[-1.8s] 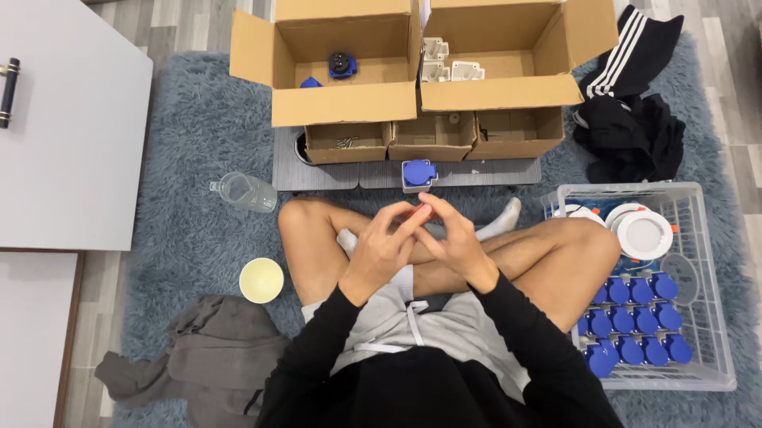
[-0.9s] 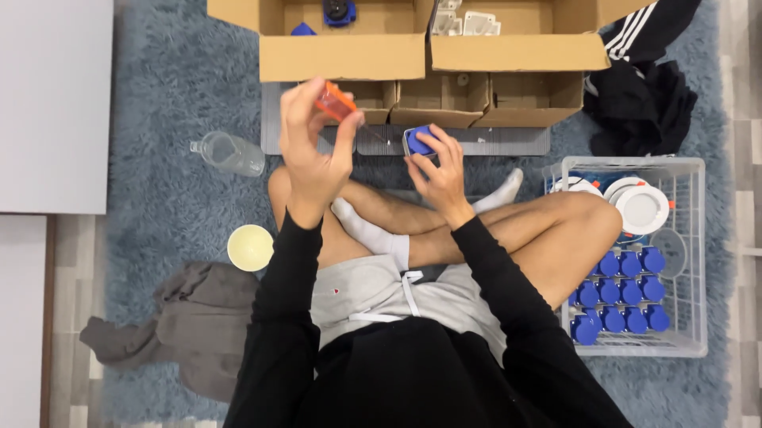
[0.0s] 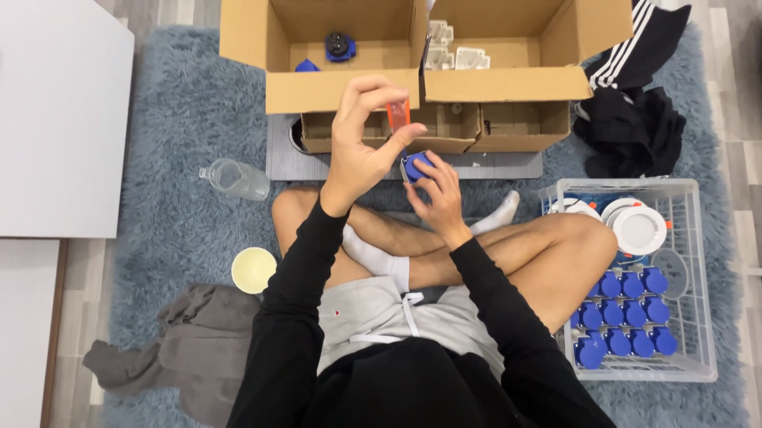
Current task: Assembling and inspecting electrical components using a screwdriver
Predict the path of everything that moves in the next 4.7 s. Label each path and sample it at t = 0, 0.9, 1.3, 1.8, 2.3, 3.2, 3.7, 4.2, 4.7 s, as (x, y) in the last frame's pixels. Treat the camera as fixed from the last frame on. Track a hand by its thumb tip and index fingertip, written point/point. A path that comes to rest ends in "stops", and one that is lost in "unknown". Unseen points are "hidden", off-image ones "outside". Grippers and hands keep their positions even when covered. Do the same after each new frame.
orange-handled screwdriver: (399, 119) (409, 126) (409, 125) (411, 126) (414, 129) (408, 130) (412, 131) (411, 126) (404, 130)
left hand: (421, 130)/(405, 96) (402, 120)/(419, 88) (411, 125)/(424, 93) (407, 121)/(423, 91) (408, 122)/(427, 94) (399, 123)/(420, 92) (403, 124)/(424, 95) (417, 131)/(423, 94) (427, 136)/(421, 95)

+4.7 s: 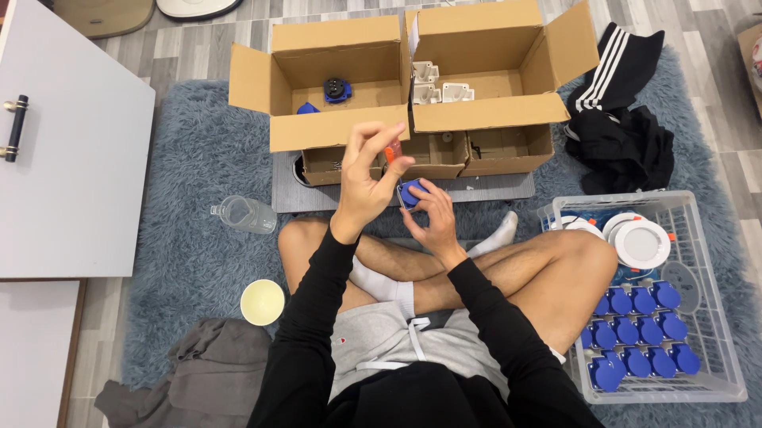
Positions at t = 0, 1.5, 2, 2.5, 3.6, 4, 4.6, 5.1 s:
left hand: (413, 158)/(404, 123) (405, 154)/(398, 123) (400, 153)/(401, 122) (390, 150)/(403, 123) (407, 155)/(404, 123) (407, 155)/(400, 124) (396, 153)/(409, 124) (416, 161)/(405, 122)

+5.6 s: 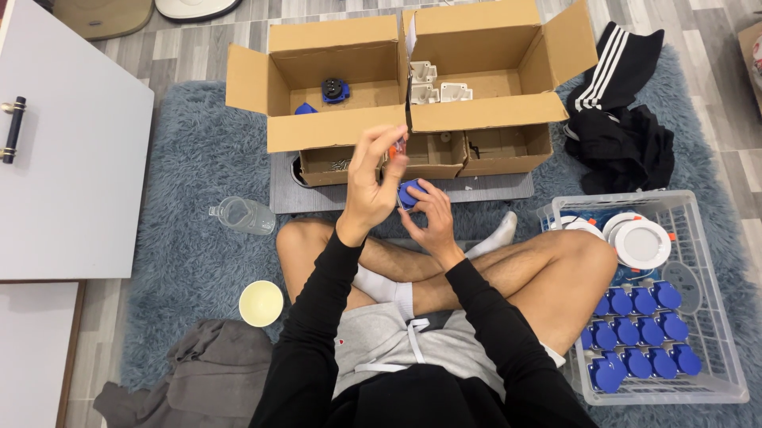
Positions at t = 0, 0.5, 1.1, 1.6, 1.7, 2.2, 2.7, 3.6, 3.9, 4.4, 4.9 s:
orange-handled screwdriver: (395, 151) (397, 154) (396, 146) (403, 146) (403, 148) (404, 141) (372, 123) (321, 144) (322, 148) (325, 146) (307, 149)
left hand: (406, 155)/(407, 124) (416, 159)/(407, 123) (403, 149)/(406, 120) (405, 155)/(409, 125) (414, 158)/(410, 125) (417, 152)/(413, 116) (389, 131)/(378, 104) (338, 143)/(305, 122) (339, 148)/(307, 126) (342, 146)/(312, 124) (322, 148)/(273, 129)

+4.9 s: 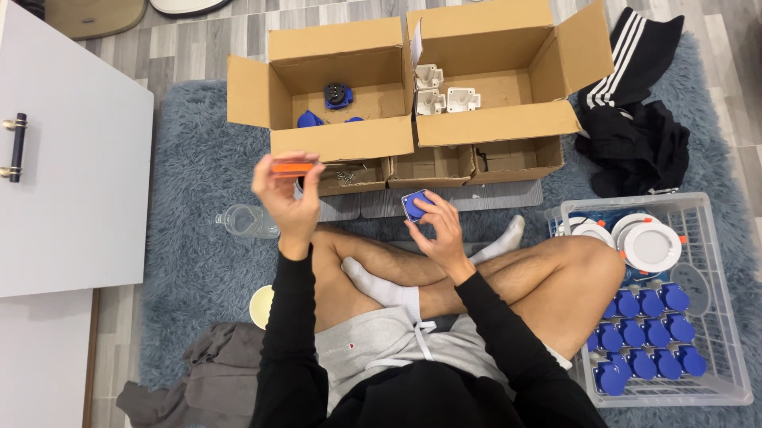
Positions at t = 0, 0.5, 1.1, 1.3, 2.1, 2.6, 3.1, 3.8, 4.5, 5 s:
orange-handled screwdriver: (305, 169) (293, 199) (322, 220) (323, 220) (324, 215) (326, 205) (362, 201) (401, 199) (407, 199) (409, 202)
small metal screw: hidden (396, 188) (417, 222) (419, 221) (415, 220) (396, 212) hidden hidden hidden hidden
left hand: (321, 164)/(268, 152) (298, 193)/(215, 189) (326, 219)/(252, 203) (330, 219)/(257, 203) (331, 214)/(253, 199) (342, 207)/(276, 182) (384, 205)/(355, 172) (408, 207)/(412, 179) (423, 207)/(420, 176) (418, 206)/(421, 179)
right hand: (406, 219)/(420, 223) (404, 221)/(413, 204) (422, 225)/(417, 214) (424, 226)/(427, 221) (410, 238)/(420, 208) (404, 220)/(415, 199) (408, 220)/(416, 202) (410, 226)/(418, 206) stops

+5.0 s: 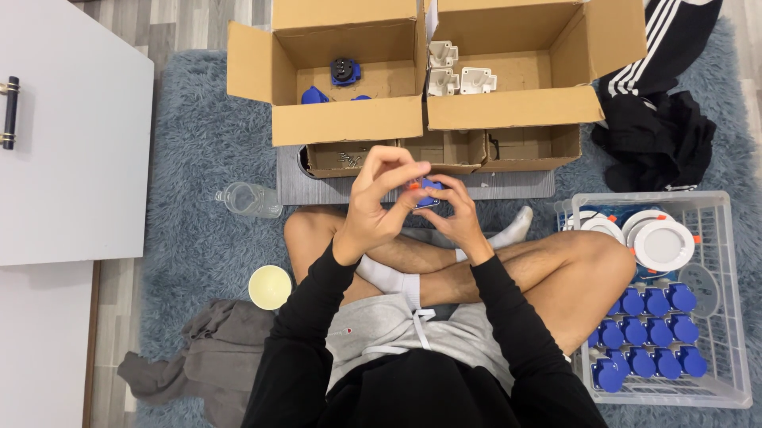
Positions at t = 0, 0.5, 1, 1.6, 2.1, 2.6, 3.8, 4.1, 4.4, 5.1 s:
left hand: (424, 190)/(429, 161) (428, 188)/(425, 159) (423, 185)/(422, 155) (422, 181)/(417, 149) (426, 182)/(421, 152) (424, 184)/(425, 154) (428, 188)/(431, 155) (415, 179)/(434, 154) (428, 186)/(433, 155) (415, 185)/(438, 161)

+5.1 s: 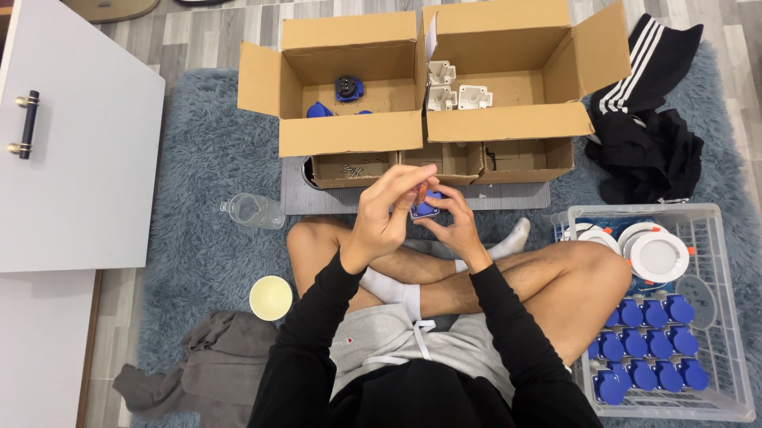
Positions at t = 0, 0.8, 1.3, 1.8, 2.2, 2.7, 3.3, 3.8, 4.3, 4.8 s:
left hand: (418, 190)/(440, 167) (435, 196)/(438, 167) (434, 199)/(432, 167) (435, 203)/(434, 172) (436, 208)/(442, 179) (438, 213)/(437, 179) (425, 201)/(435, 177) (419, 200)/(436, 175) (423, 201)/(437, 177) (435, 212)/(435, 177)

